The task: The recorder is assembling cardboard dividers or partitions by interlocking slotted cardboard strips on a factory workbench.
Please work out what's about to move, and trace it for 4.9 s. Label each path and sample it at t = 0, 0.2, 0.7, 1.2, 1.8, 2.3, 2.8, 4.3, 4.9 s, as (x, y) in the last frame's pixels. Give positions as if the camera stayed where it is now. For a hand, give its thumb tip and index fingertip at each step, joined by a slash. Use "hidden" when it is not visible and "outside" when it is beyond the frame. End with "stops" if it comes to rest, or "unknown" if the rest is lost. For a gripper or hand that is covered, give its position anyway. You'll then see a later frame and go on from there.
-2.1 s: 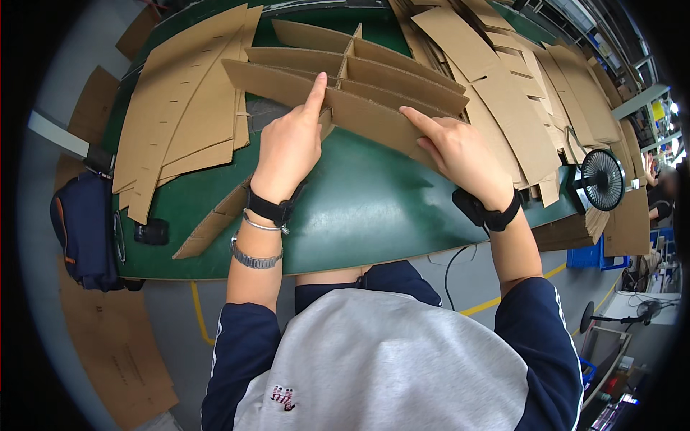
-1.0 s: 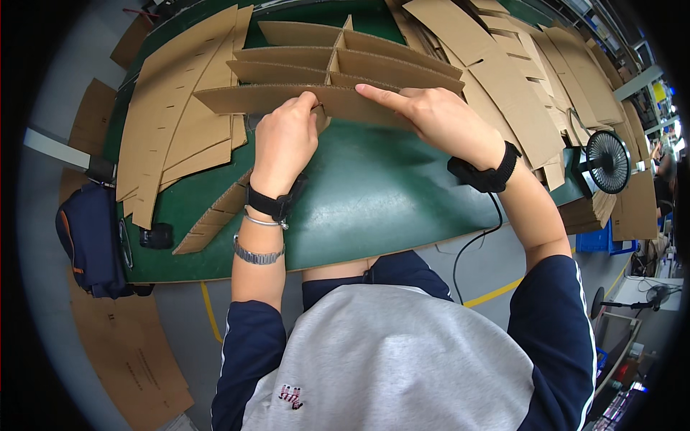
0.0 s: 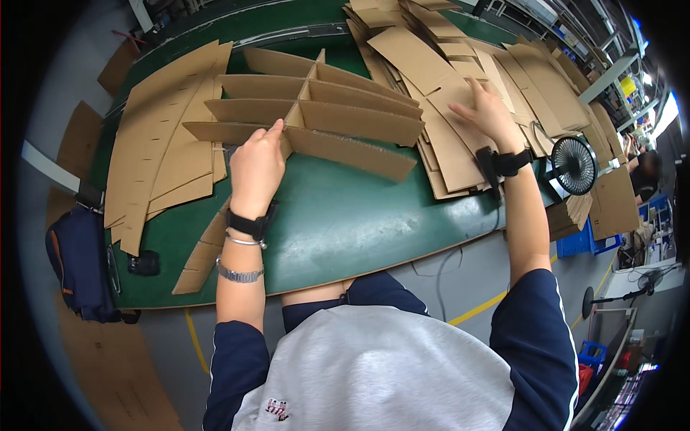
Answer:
slotted cardboard divider assembly: (291, 124) (298, 111) (293, 122) (292, 123) (284, 137) (293, 114) (294, 118) (271, 120) (290, 96)
slotted cardboard strip: (289, 138) (298, 119) (296, 126) (293, 129) (221, 129) (292, 119) (293, 125) hidden (294, 88)
slotted cardboard strip: (437, 92) (433, 92) (387, 49) (484, 29) (287, 113) (282, 139) (287, 147) (282, 111) (289, 98)
slotted cardboard strip: hidden hidden hidden (429, 72) (429, 72) (429, 72) (429, 72) (291, 78) (261, 138)
left hand: (274, 143)/(282, 122) (286, 124)/(286, 96) (276, 147)/(271, 150) (270, 150)/(264, 154) (273, 146)/(268, 148) (276, 152)/(272, 152) (277, 153)/(274, 156) (260, 127)/(256, 132) (267, 147)/(262, 147)
right hand: (452, 105)/(469, 78) (463, 116)/(479, 99) (434, 53)/(440, 50) (514, 52)/(520, 54) (343, 119)/(309, 101) (323, 149)/(291, 128) (329, 156)/(299, 134) (319, 102)/(326, 47) (289, 132)/(280, 116)

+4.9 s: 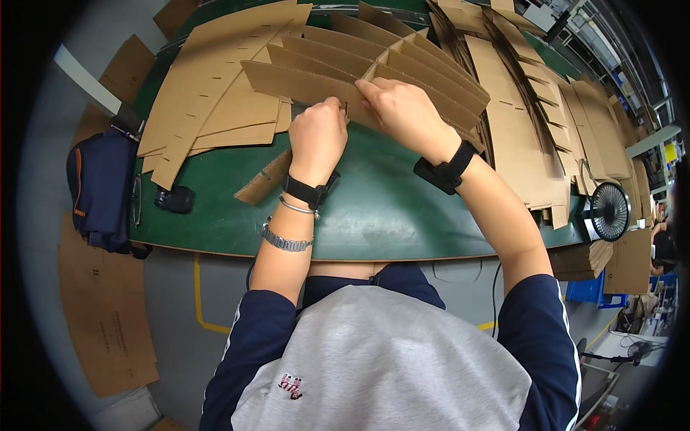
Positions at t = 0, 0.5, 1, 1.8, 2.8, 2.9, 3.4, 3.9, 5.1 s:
slotted cardboard divider assembly: (377, 69) (377, 75) (361, 72) (355, 71) (373, 70) (379, 64) (380, 58) (381, 49) (375, 62)
slotted cardboard strip: (384, 62) (381, 70) (360, 68) (353, 67) (377, 58) (387, 54) (382, 55) (384, 45) (385, 46)
slotted cardboard strip: (373, 71) (363, 86) (339, 85) (331, 83) (359, 73) (370, 70) (366, 70) (372, 59) (376, 59)
slotted cardboard strip: (351, 99) (356, 113) (338, 101) (326, 98) (355, 88) (363, 83) (358, 88) (272, 89) (365, 78)
slotted cardboard strip: hidden hidden (596, 131) (601, 127) (599, 79) (605, 54) (346, 103) (342, 90) (345, 114)
left hand: (342, 111)/(336, 111) (340, 111)/(341, 92) (317, 106)/(317, 88) (295, 125)/(288, 113) (323, 112)/(314, 108) (328, 110)/(319, 104) (331, 127)/(331, 127) (333, 125)/(330, 122) (337, 130)/(332, 130)
right hand: (370, 102)/(365, 85) (400, 121)/(400, 84) (554, 148)/(563, 153) (586, 159)/(604, 159) (604, 112)/(610, 102) (605, 78)/(615, 66) (394, 167)/(377, 109) (398, 114)/(382, 70) (398, 137)/(357, 98)

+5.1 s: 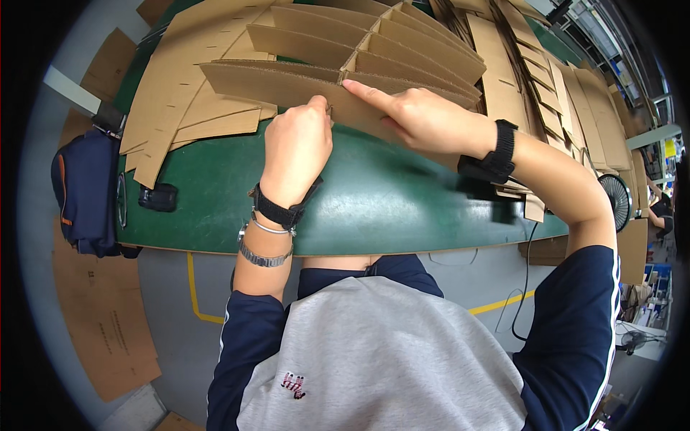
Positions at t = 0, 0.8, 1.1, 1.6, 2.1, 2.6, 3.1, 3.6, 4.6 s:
slotted cardboard divider assembly: (367, 41) (373, 44) (374, 48) (361, 49) (365, 53) (368, 47) (354, 60) (359, 60) (354, 68)
slotted cardboard strip: (377, 24) (379, 26) (369, 40) (345, 44) (361, 46) hidden hidden hidden hidden
slotted cardboard strip: (368, 38) (367, 42) (350, 58) (326, 65) (344, 62) hidden hidden hidden hidden
slotted cardboard strip: (355, 59) (341, 84) (335, 81) (315, 87) (333, 87) (335, 84) (338, 81) (341, 84) (341, 89)
slotted cardboard strip: (332, 99) (326, 113) (324, 111) (312, 113) (342, 125) (330, 122) (282, 79) (285, 80) (329, 115)
slotted cardboard strip: hidden hidden (614, 126) (600, 119) (591, 58) (332, 111) (318, 146) (323, 141) (318, 145)
left hand: (325, 116)/(320, 116) (313, 116)/(316, 87) (311, 117)/(315, 95) (293, 131)/(292, 113) (292, 152)/(280, 128) (296, 164)/(291, 147) (302, 169)/(303, 149) (304, 171)/(308, 145) (294, 164)/(293, 125)
right hand: (392, 122)/(347, 81) (391, 121)/(371, 66) (583, 88)/(588, 84) (589, 154)/(597, 149) (595, 95)/(597, 95) (453, 146)/(421, 89) (442, 169)/(399, 120) (441, 164)/(397, 120) (417, 170)/(374, 140)

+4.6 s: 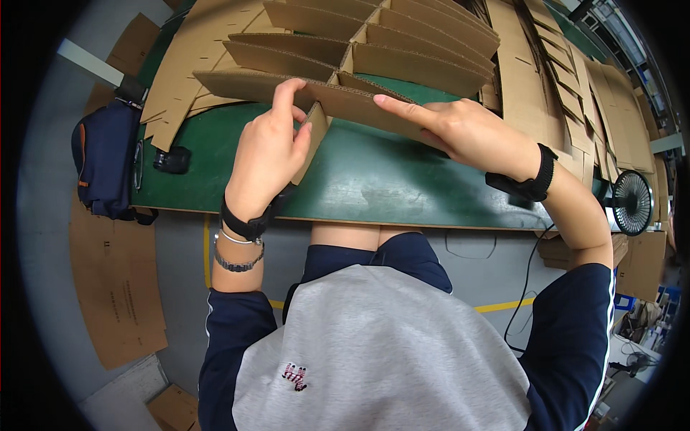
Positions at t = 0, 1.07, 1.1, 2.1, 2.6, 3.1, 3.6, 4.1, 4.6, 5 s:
slotted cardboard divider assembly: (361, 32) (368, 35) (369, 35) (374, 23) (342, 42) (342, 42) (342, 42) (360, 34) (361, 37) (369, 25)
slotted cardboard strip: (351, 54) (359, 52) (358, 51) (343, 49) (341, 56) (339, 65) (335, 77) (352, 53) (354, 54) (358, 45)
slotted cardboard strip: (339, 78) (345, 80) (347, 80) (339, 74) (352, 87) (352, 87) (348, 78) (345, 72) (344, 75) (348, 69)
slotted cardboard strip: (321, 99) (337, 110) (336, 111) (329, 111) (333, 108) (333, 108) (332, 106) stops
slotted cardboard strip: hidden hidden hidden (597, 66) (346, 42) (342, 67) (308, 114) (307, 113) (317, 130) (320, 135)
left hand: (304, 125)/(304, 87) (310, 133)/(322, 96) (314, 134)/(327, 100) (299, 143)/(310, 93) (264, 66)/(261, 9) (243, 72)/(268, 51) (307, 141)/(278, 130) (315, 138)/(302, 141) (312, 144)/(303, 147) (317, 145)/(302, 139)
right hand: (428, 136)/(381, 100) (439, 146)/(390, 110) (442, 150)/(393, 113) (615, 95)/(615, 95) (515, 68)/(495, 56) (475, 84)/(460, 67) (434, 144)/(379, 95) (431, 146)/(377, 95) (417, 155)/(370, 116) (427, 164)/(369, 130)

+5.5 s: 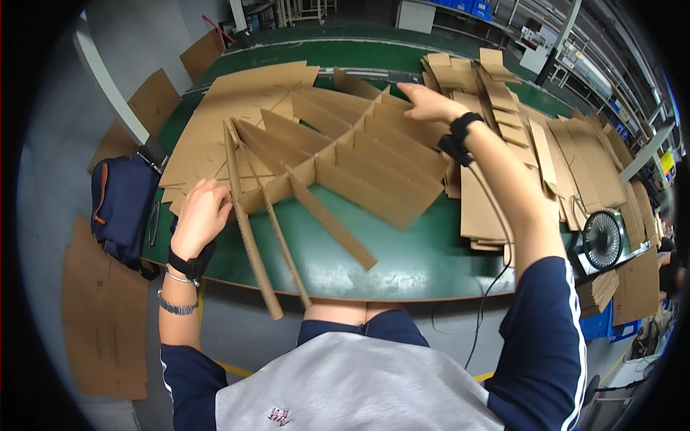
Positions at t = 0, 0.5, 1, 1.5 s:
slotted cardboard divider assembly: (323, 159) (323, 149) (277, 80) (475, 87)
slotted cardboard strip: (263, 192) (215, 172) hidden hidden
slotted cardboard strip: (239, 210) (190, 165) hidden hidden
left hand: (227, 203)/(224, 200) (175, 164)/(172, 165) outside outside
right hand: (406, 113)/(399, 83) (379, 135)/(380, 111) (407, 134)/(412, 119) (517, 194)/(512, 197)

